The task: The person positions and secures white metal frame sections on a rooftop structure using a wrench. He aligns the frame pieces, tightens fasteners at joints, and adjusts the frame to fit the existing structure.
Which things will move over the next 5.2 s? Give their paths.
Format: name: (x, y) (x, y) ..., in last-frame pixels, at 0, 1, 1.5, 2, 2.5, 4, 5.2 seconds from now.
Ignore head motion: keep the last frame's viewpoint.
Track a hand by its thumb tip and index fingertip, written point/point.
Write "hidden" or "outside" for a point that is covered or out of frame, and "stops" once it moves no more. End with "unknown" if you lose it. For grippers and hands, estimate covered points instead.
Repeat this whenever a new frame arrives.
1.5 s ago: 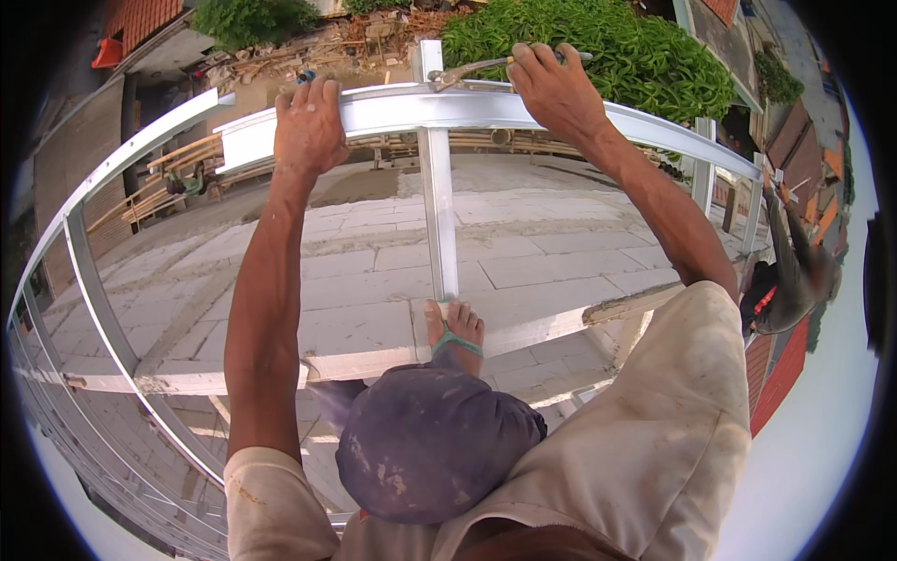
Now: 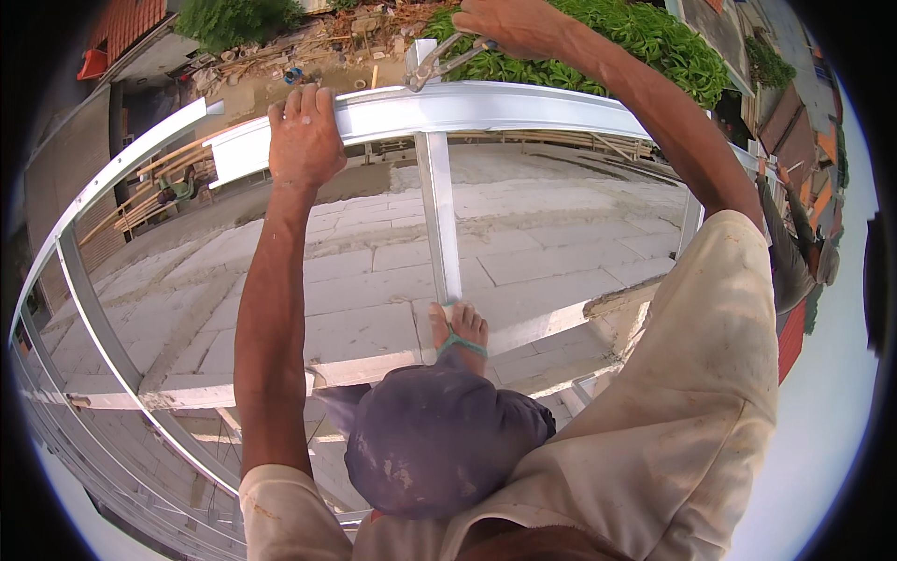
metal pincers with blue handles: (448, 53) (545, 104) (551, 292) (550, 297) (590, 282) (579, 283) (556, 288)
long white metal channel beam: (491, 105) (534, 102) (630, 109) (639, 128) (627, 108) (606, 110) (608, 105)
left hand: (324, 137)/(326, 93) (326, 134)/(329, 83) (348, 123)/(362, 70) (352, 126)/(364, 60) (368, 116)/(381, 64) (359, 123)/(368, 67) (348, 126)/(355, 68)
right hand: (473, 28)/(461, 21) (556, 161)/(549, 147) (550, 319)/(554, 311) (542, 325)/(547, 321) (579, 307)/(584, 300) (566, 307)/(569, 306) (547, 314)/(557, 309)

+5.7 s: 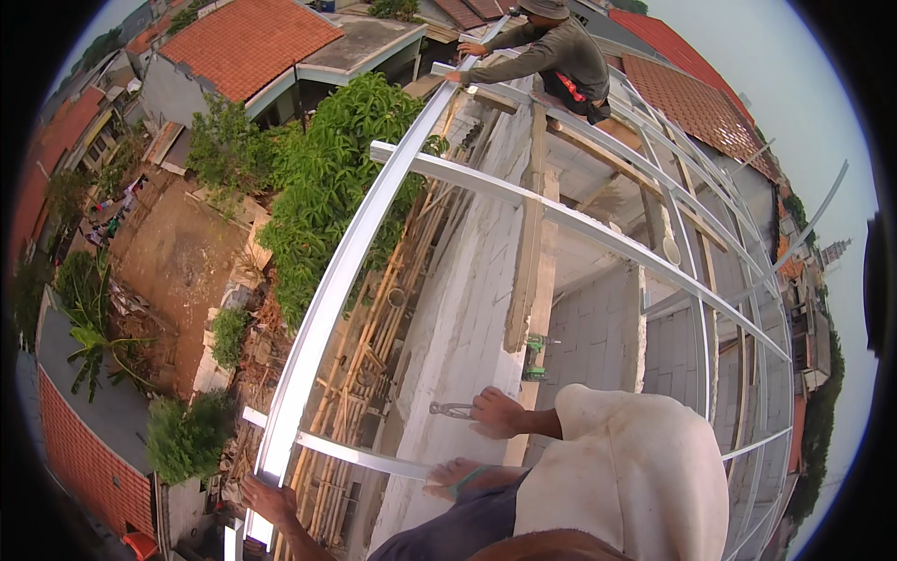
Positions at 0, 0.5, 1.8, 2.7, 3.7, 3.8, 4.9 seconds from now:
long white metal channel beam: (343, 266) (337, 276) (337, 283) (335, 281) (335, 288) stops

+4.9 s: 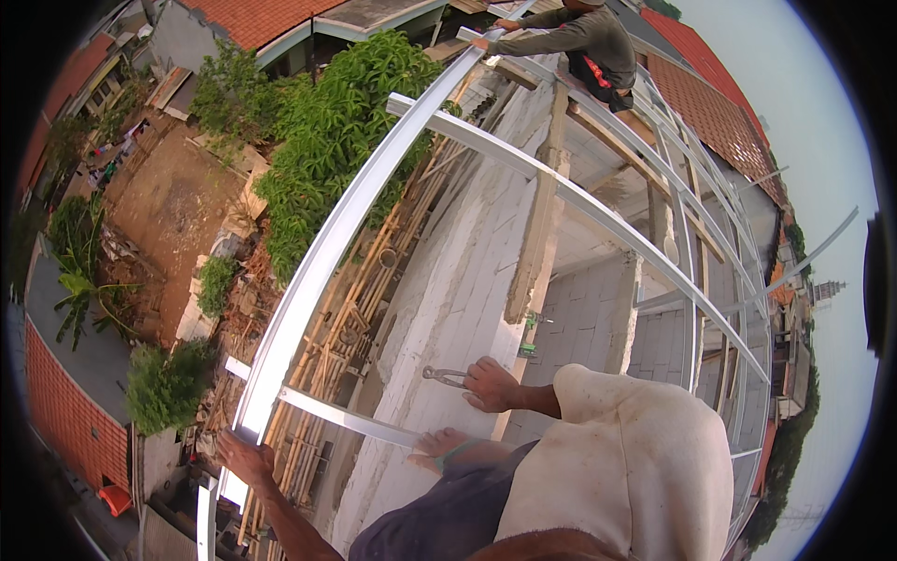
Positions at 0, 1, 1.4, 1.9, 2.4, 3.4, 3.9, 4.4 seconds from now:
metal pincers with blue handles: (450, 377) (451, 378) (446, 379) (441, 384) (453, 402) (449, 375) (461, 376) (459, 362)
long white metal channel beam: (336, 236) (335, 238) (323, 253) (299, 308) (283, 372) (331, 235) (359, 198) (332, 232)
left hand: (256, 452)/(221, 429) (257, 449)/(224, 427) (255, 450)/(225, 429) (257, 457)/(228, 439) (258, 470)/(235, 457) (255, 449)/(221, 427) (259, 449)/(223, 429) (271, 432)/(239, 412)
right hand: (467, 398)/(471, 385) (468, 399)/(473, 387) (464, 400)/(467, 388) (457, 403)/(462, 393) (464, 425)/(470, 416) (470, 393)/(474, 382) (482, 391)/(485, 380) (476, 377)/(481, 369)

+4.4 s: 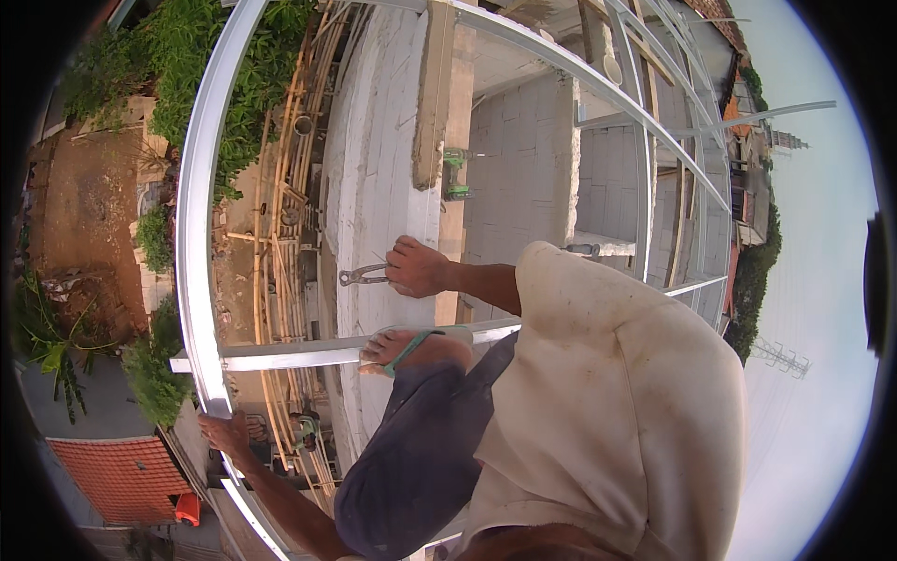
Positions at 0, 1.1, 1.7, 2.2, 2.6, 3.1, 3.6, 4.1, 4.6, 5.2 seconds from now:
metal pincers with blue handles: (371, 275) (373, 294) (409, 267) (415, 267) (420, 270) (422, 266) (410, 256) (427, 263) (429, 249) (484, 68)
long white metal channel beam: (196, 182) (198, 254) (196, 205) (205, 161) (211, 184) (207, 223) (194, 267) (213, 185) (231, 109) (235, 67)
left hand: (236, 416)/(204, 415) (238, 418)/(204, 422) (239, 425)/(204, 423) (244, 394)/(195, 402) (251, 374)/(203, 388) (251, 365)/(204, 383) (235, 357)/(194, 375) (248, 370)/(200, 382) (242, 269)/(184, 283) (218, 190)/(196, 182)
right hand: (396, 286)/(398, 276) (397, 308)/(397, 297) (426, 298)/(423, 275) (436, 288)/(428, 271) (446, 283)/(433, 268) (458, 280)/(435, 266) (445, 267)/(422, 255) (458, 277)/(436, 263) (459, 262)/(439, 248) (499, 88)/(491, 73)

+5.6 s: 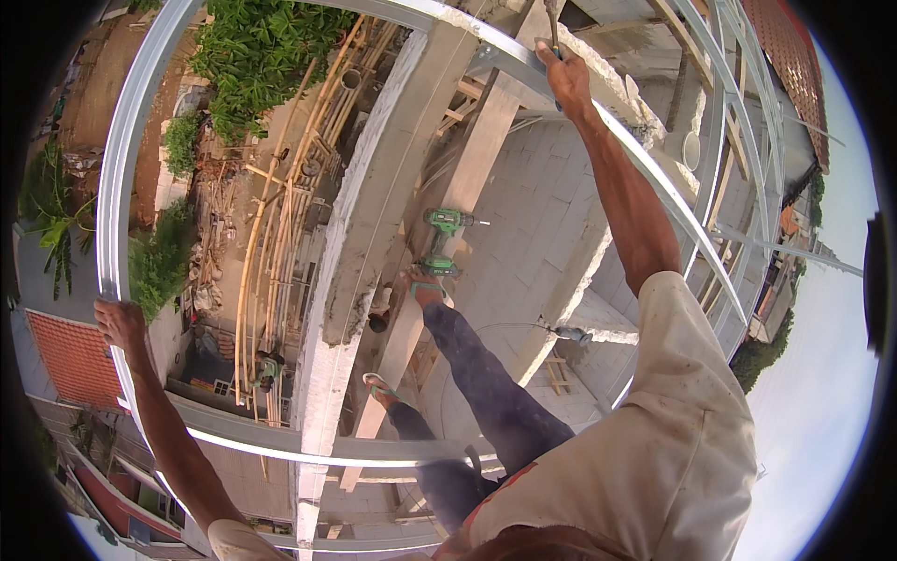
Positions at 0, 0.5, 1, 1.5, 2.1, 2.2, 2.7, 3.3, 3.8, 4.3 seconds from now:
metal pincers with blue handles: (554, 25) (541, 23) (555, 33) (552, 45) (539, 26) (541, 27) (548, 23) (552, 12) outside outside
long white metal channel beam: (121, 154) (116, 181) (104, 219) (106, 231) (135, 111) (136, 105) (136, 86) outside outside outside
left hand: (118, 299)/(99, 293) (120, 299)/(98, 292) (119, 326)/(98, 321) (119, 322)/(96, 317) (137, 197)/(97, 199) (136, 188)/(99, 192) (126, 184)/(89, 191) (177, 32)/(140, 26) (169, 31)/(146, 15) (161, 39)/(141, 28)
right hand: (541, 45)/(548, 47) (522, 42)/(539, 50) (534, 58)/(556, 63) (534, 74)/(553, 71) (514, 56)/(538, 55) (516, 56)/(539, 55) (524, 47)/(545, 47) (528, 36)/(550, 29) outside outside

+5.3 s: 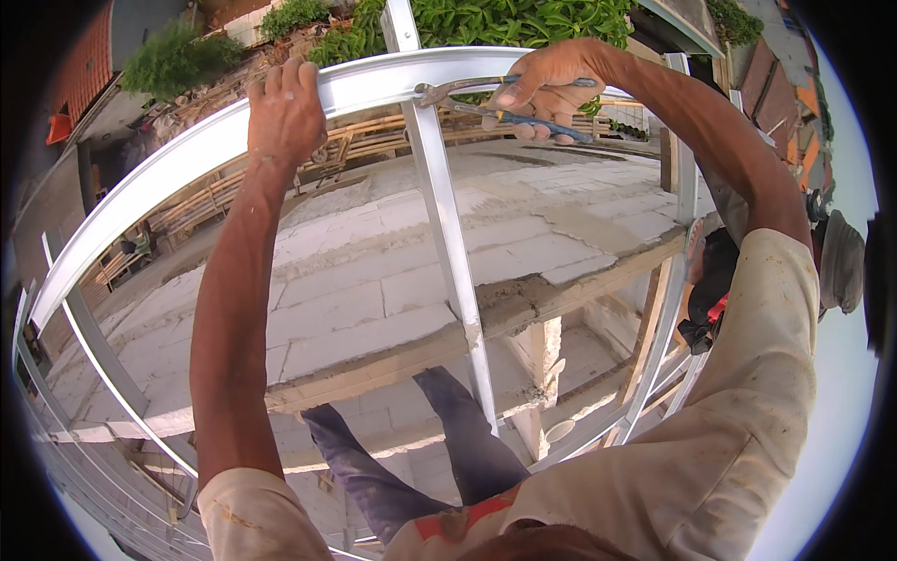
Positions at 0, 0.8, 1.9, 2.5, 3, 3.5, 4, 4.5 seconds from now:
metal pincers with blue handles: (491, 101) (461, 141) (488, 123) (495, 140) (511, 120) (479, 132) (489, 138) (477, 137)
long white metal channel beam: (371, 80) (359, 91) (368, 86) (374, 85) (373, 84) (389, 73) (376, 82) (372, 82)
right hand: (500, 108)/(511, 124) (455, 167)/(489, 177) (482, 140)/(510, 159) (487, 144)/(493, 168) (520, 125)/(532, 152) (474, 155)/(489, 176) (495, 140)/(491, 163) (468, 146)/(484, 171)

